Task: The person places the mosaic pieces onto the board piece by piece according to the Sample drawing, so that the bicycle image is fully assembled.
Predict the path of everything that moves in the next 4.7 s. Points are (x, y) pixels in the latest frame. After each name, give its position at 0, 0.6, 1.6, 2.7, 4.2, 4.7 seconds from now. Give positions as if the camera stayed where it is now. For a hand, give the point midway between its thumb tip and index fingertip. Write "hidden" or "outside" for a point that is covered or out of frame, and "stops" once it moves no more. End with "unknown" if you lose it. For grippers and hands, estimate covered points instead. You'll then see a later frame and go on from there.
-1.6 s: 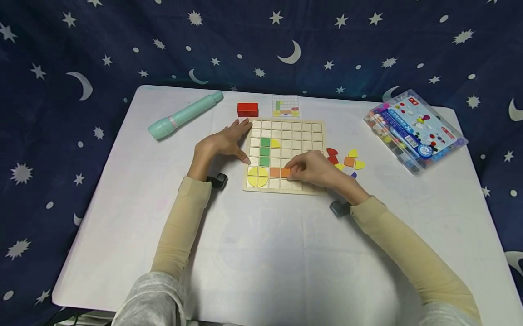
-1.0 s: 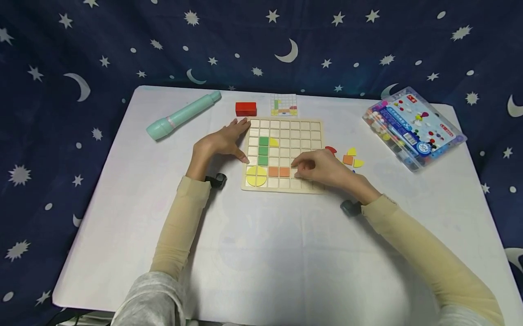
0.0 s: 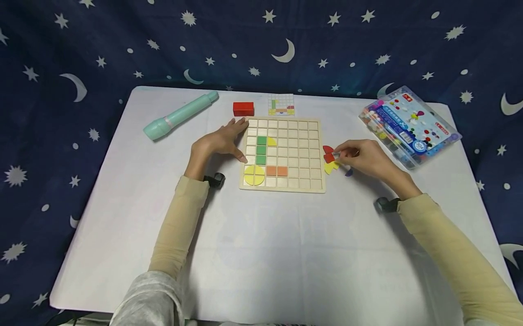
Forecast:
orange square tile: hidden (345, 157) (336, 160) (297, 168) (293, 172) (293, 172)
right hand: (341, 157) (346, 157) (338, 153) (302, 168) (308, 166) (326, 156)

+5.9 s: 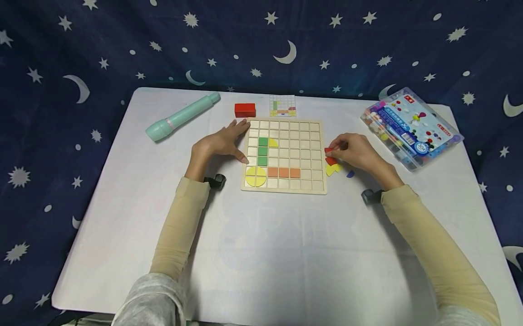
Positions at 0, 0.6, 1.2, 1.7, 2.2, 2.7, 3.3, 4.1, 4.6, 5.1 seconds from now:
red quarter-circle tile: (328, 150) (324, 152) (309, 163) stops
right hand: (332, 152) (328, 152) (313, 160) (310, 162) (315, 157) (326, 155) (335, 159) (336, 162) (338, 161) (334, 157)

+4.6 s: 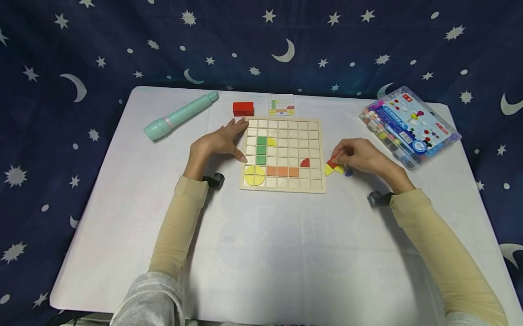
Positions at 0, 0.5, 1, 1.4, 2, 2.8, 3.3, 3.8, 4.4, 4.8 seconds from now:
red square tile: (332, 163) (329, 161) (319, 161) stops
yellow quarter-circle tile: (328, 169) (328, 169) (328, 169) (328, 169) (328, 169) (328, 167) (328, 166) (324, 164) (311, 167) (305, 172)
right hand: (337, 159) (333, 155) (323, 159) (320, 163) (322, 161) (331, 168) (331, 167) (329, 162) (315, 165) (310, 170)

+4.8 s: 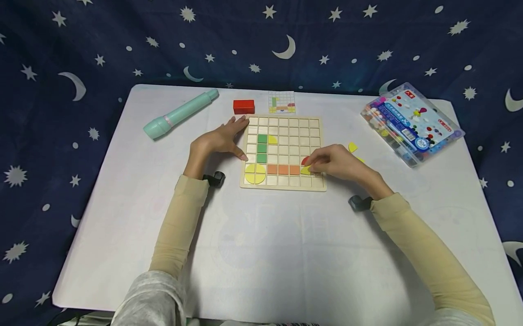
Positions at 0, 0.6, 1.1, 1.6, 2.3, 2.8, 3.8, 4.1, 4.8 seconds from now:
yellow quarter-circle tile: hidden hidden hidden hidden (339, 167) (337, 168) (329, 166) (325, 167) (317, 171)
right hand: (311, 169) (310, 169) (323, 165) (337, 166) (341, 168) (342, 170) (334, 166) (329, 165) (319, 169)

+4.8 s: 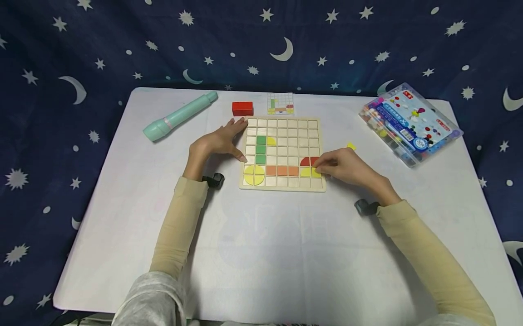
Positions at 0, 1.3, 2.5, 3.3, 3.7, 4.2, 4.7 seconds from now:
yellow quarter-circle tile: (351, 146) hidden (347, 149) (328, 161) (316, 172) (308, 180) (305, 182)
right hand: (318, 170) (345, 153) (351, 149) (332, 158) (320, 170) (312, 180) (308, 181)

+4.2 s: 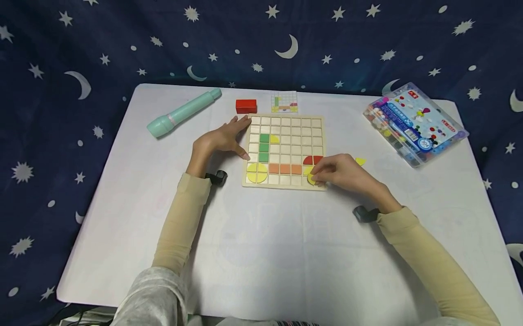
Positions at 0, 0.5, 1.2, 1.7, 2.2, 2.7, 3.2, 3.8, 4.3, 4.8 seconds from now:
yellow quarter-circle tile: (361, 161) (361, 161) (361, 161) (361, 161) (361, 161) (361, 161) (362, 161) (352, 160) (339, 163) (327, 175)
right hand: (315, 179) (311, 179) (315, 180) (338, 170) (359, 162) (363, 160) (361, 162) (352, 162) (343, 162) (330, 173)

